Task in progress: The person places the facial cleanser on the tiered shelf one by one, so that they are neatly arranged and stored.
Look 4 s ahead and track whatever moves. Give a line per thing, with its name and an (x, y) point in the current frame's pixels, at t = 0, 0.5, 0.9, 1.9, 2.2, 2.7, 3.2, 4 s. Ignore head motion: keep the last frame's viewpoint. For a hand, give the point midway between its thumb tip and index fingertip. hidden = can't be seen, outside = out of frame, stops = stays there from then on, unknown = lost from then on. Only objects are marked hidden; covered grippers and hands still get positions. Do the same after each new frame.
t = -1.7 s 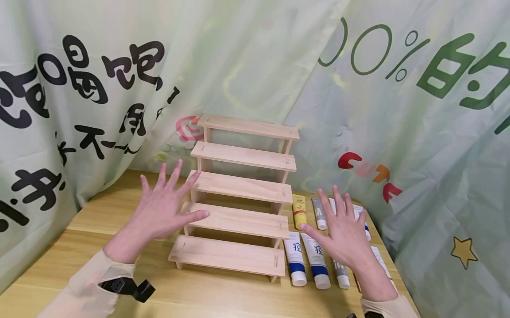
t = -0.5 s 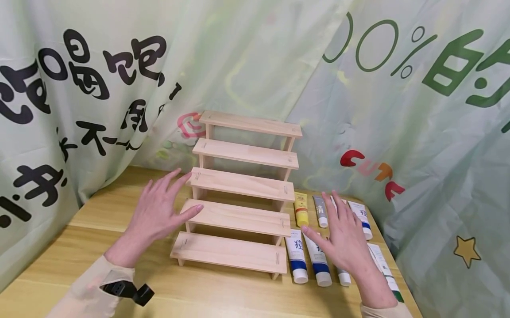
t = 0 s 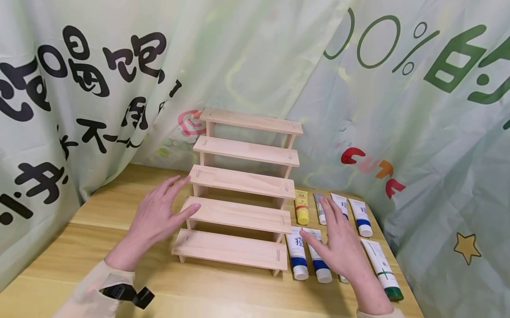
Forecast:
white cleanser tube with blue band: (297, 254) (297, 254) (297, 254) (297, 254) (297, 254) (295, 251) (295, 251) (314, 228)
left hand: (197, 191) (193, 196) (194, 201) (196, 205) stops
right hand: (315, 215) (314, 219) (312, 223) (304, 236) (303, 239) (300, 243) (300, 243) (318, 224)

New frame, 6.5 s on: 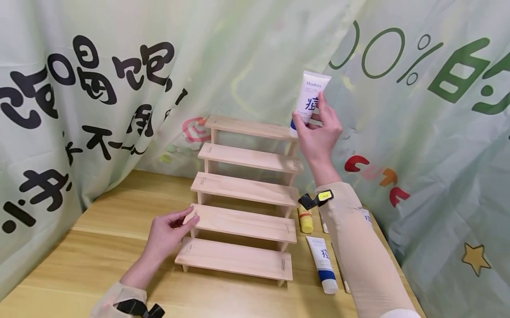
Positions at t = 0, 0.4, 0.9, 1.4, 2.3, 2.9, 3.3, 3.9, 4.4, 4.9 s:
white cleanser tube with blue band: (308, 102) (296, 104) (291, 106) stops
right hand: (313, 99) (302, 99) (295, 102) (295, 102) (310, 108) (329, 136) (336, 163) (343, 190) (348, 209) (340, 231)

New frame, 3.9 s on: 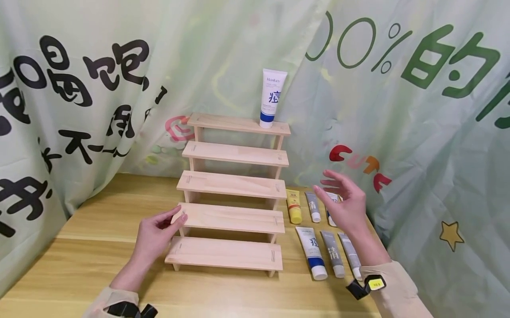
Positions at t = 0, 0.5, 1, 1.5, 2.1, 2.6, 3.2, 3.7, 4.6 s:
white cleanser tube with blue band: (312, 253) (312, 253) (312, 253) (312, 253) (310, 252) (311, 249) (315, 233) (319, 213) (318, 165)
right hand: (324, 180) (331, 198) (325, 219) (318, 234) (313, 242) (314, 239) (320, 222) (326, 205) (328, 158)

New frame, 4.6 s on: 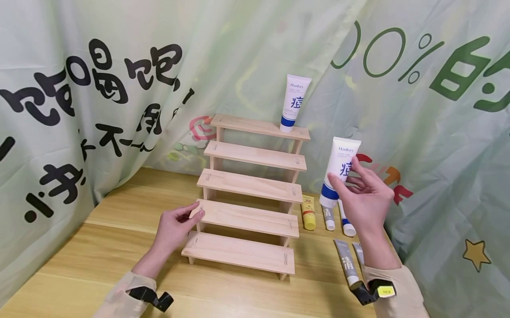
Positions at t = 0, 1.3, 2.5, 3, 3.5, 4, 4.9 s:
white cleanser tube with blue band: (339, 171) (282, 105) (252, 96) stops
right hand: (348, 165) (287, 99) (257, 90) (252, 90) (252, 91) (254, 93) (283, 126)

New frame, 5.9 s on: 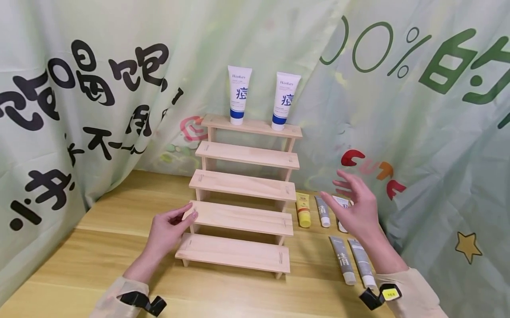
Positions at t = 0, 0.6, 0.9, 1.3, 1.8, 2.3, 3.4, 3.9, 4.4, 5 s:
gray cleanser tube: (343, 260) (343, 260) (343, 260) (343, 260) (342, 260) (336, 256) (343, 252) (344, 225) (337, 191) (318, 164)
right hand: (334, 183) (342, 216) (344, 231) (343, 245) (345, 244) (344, 240) (341, 241) (345, 214) (341, 182) (324, 153)

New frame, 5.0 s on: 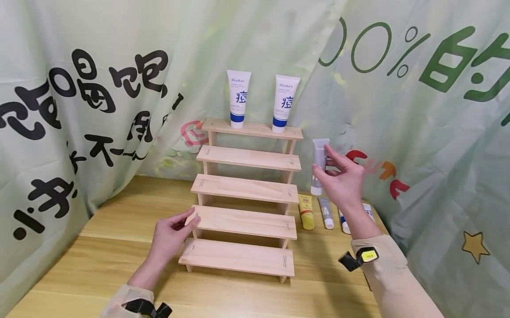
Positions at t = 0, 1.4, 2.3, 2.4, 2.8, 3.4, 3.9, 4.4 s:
gray cleanser tube: (320, 166) (282, 138) stops
right hand: (325, 154) (287, 127) (286, 133) (288, 135) (299, 146) (324, 184) (352, 213) (367, 240)

